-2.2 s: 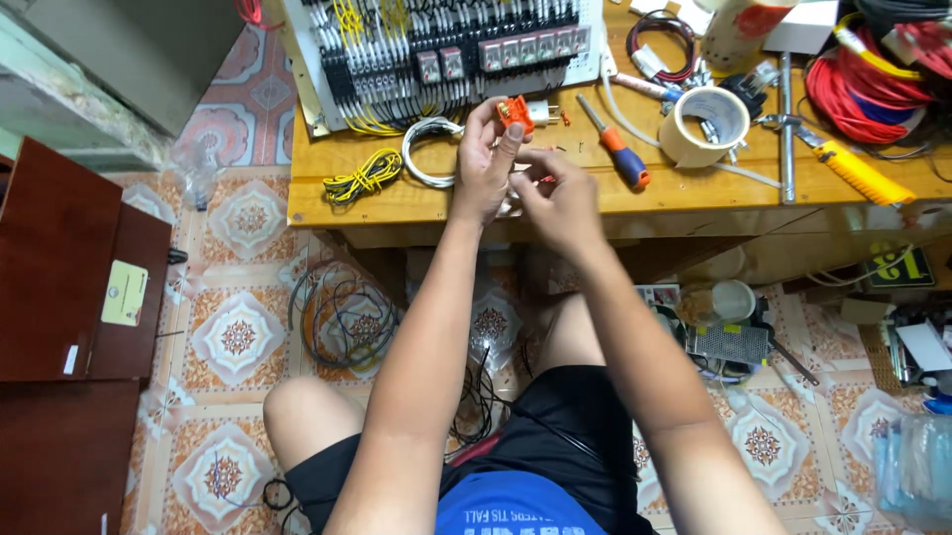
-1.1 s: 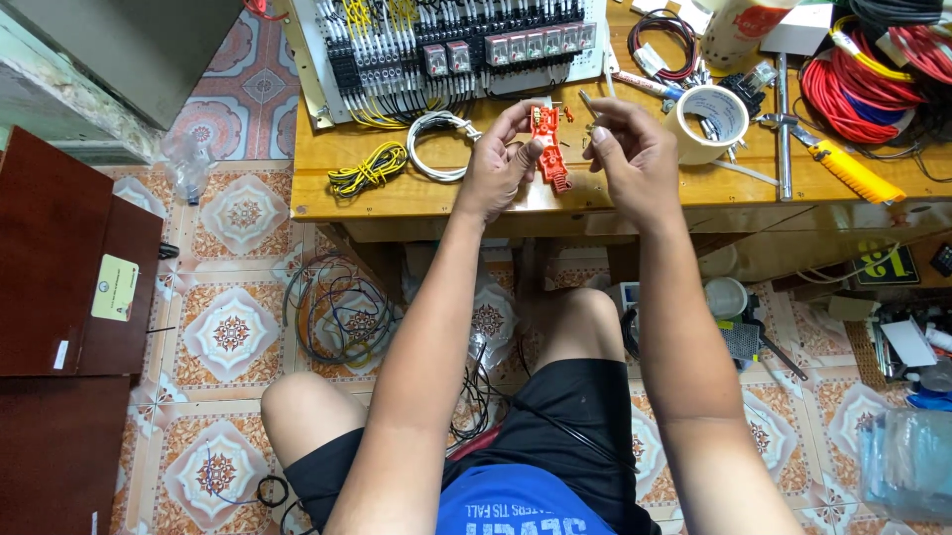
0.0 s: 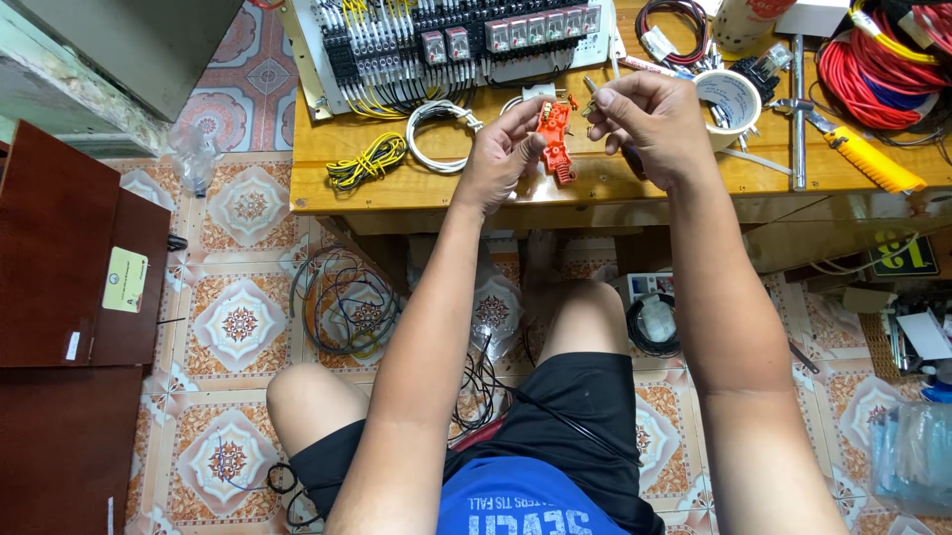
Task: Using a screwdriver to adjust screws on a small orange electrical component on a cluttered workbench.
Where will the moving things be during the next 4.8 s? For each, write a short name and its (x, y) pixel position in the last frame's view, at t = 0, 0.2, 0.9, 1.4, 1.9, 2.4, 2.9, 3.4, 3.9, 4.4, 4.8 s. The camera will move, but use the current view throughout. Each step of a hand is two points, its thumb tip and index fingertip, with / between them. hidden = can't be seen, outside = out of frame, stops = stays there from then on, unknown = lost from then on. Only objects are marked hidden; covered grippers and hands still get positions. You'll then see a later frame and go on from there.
orange plug half with brass contacts: (553, 119) (554, 120) (557, 120) (558, 121) (555, 123) (555, 122) (559, 128) (573, 142) (583, 155) (610, 163) (602, 163)
left hand: (545, 139)/(552, 99) (544, 139)/(554, 99) (552, 147)/(557, 97) (551, 146)/(554, 99) (553, 145)/(553, 101) (552, 145)/(554, 100) (550, 140)/(555, 103) (557, 142)/(567, 121) (560, 136)/(565, 121) (539, 118)/(546, 113) (524, 113)/(531, 107)
right hand: (596, 92)/(598, 101) (592, 95)/(594, 104) (572, 103)/(575, 107) (565, 106)/(571, 108) (567, 119)/(564, 109) (565, 113)/(565, 106) (580, 143)/(562, 97) (579, 161)/(565, 119) (593, 177)/(597, 142) (617, 186)/(629, 152) (610, 188)/(617, 151)

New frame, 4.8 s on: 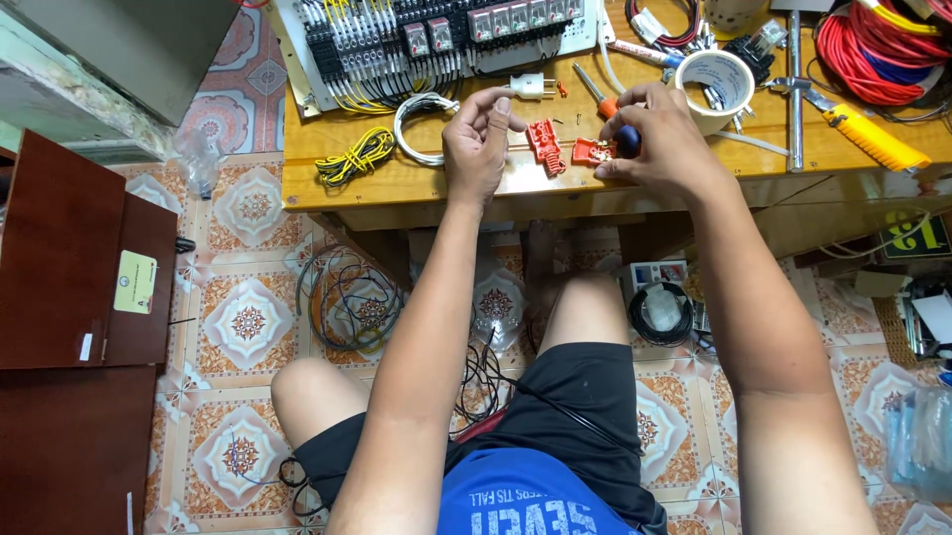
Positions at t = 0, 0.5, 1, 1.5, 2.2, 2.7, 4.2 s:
orange plug half with ribbed cord sleeve: (546, 147) (546, 147) (540, 146) (537, 120) (530, 107) (526, 102) (518, 112)
right hand: (599, 177)/(606, 139) (576, 104)/(569, 88) (560, 134)/(537, 124) (546, 138)/(539, 100) (580, 79)/(576, 64) (561, 96)/(550, 70) (537, 115)/(532, 91)

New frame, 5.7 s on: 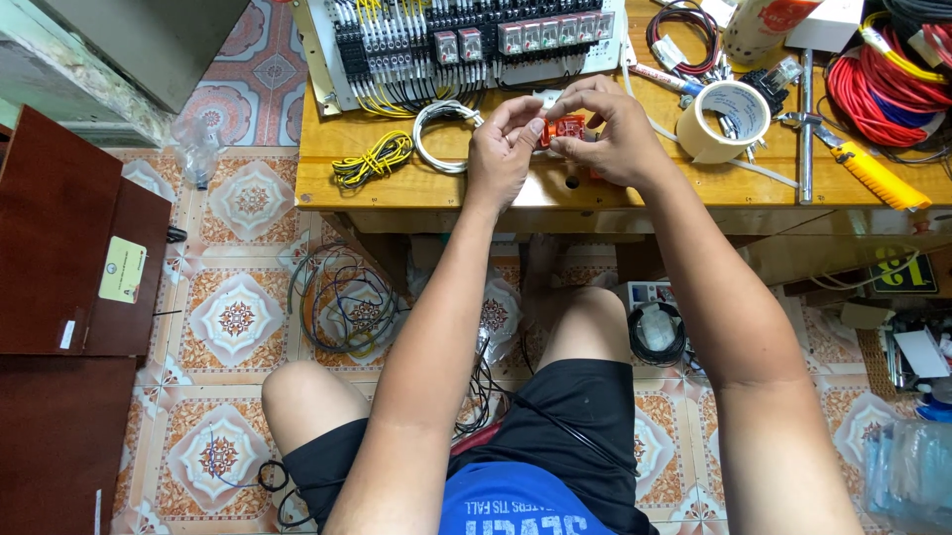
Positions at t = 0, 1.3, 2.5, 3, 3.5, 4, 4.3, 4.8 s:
orange and blue screwdriver: (642, 139) (642, 139) (597, 133) (580, 138) (574, 144) (578, 139) (586, 142) (596, 138)
right hand: (554, 141)/(550, 120) (575, 125)/(575, 89) (619, 140)/(622, 127) (599, 144)/(604, 134) (584, 161)/(579, 162) (589, 147)/(591, 134) (590, 147)/(604, 126) (595, 152)/(609, 104)

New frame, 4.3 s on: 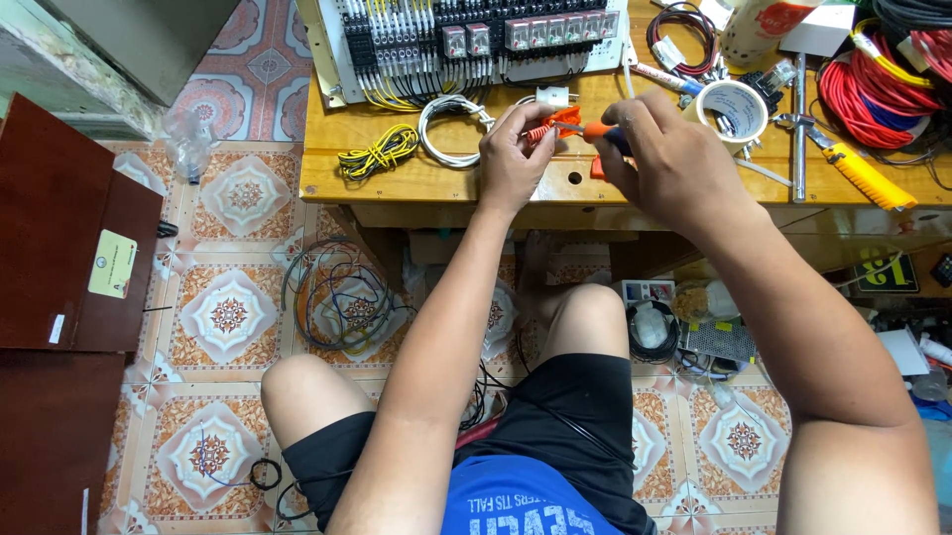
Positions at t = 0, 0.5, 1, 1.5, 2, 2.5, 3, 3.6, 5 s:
orange and blue screwdriver: (599, 134) (607, 130) (606, 129) (604, 133) (618, 121) (613, 132) (609, 129) (610, 130) (616, 134)
right hand: (599, 141)/(614, 120) (604, 146)/(619, 99) (598, 128)/(625, 89) (592, 126)/(626, 103) (617, 119)/(645, 108) (613, 128)/(642, 117) (607, 128)/(636, 114) (608, 129)/(639, 116) (611, 131)/(645, 116)

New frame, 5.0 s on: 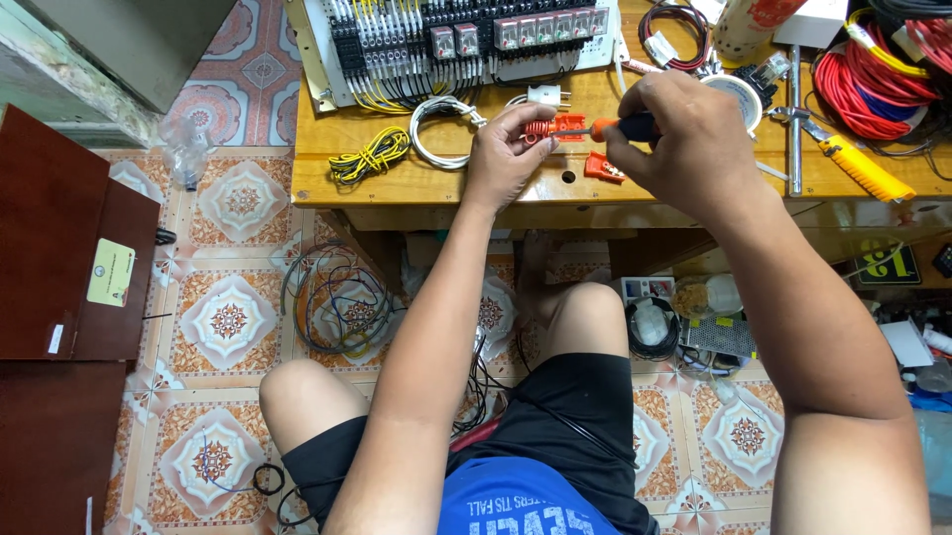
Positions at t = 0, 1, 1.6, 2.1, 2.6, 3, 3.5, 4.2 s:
orange and blue screwdriver: (607, 131) (595, 122) stops
right hand: (602, 127)/(636, 112) (581, 116)/(619, 82) (588, 128)/(603, 79) (594, 122)/(607, 75) (581, 112)/(611, 75) (585, 112)/(616, 80) (592, 104)/(630, 94) (593, 129)/(612, 88)

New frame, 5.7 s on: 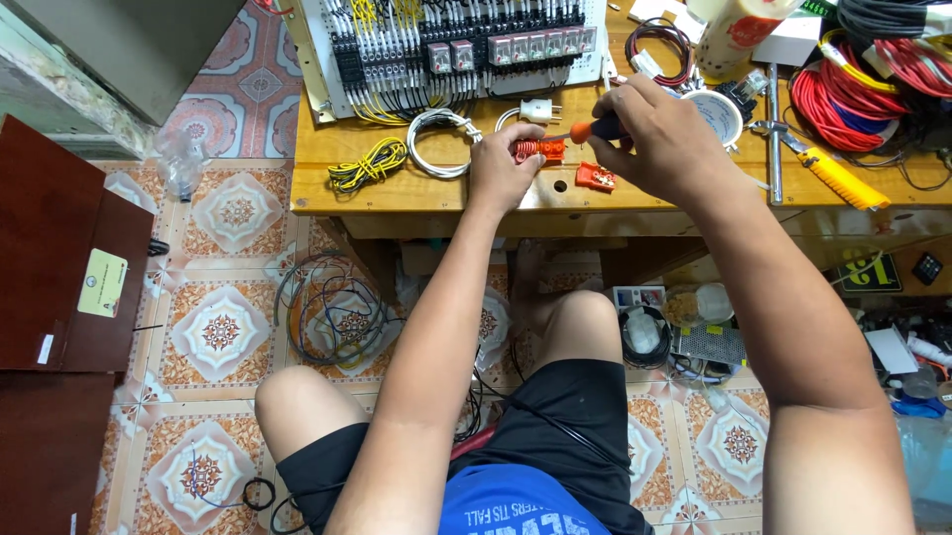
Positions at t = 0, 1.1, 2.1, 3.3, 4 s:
orange and blue screwdriver: (585, 132) (585, 130) (656, 144) (627, 143) (632, 144)
right hand: (593, 139)/(609, 114) (589, 136)/(604, 101) (663, 152)/(678, 144) (635, 149)/(643, 139) (620, 182)/(629, 155)

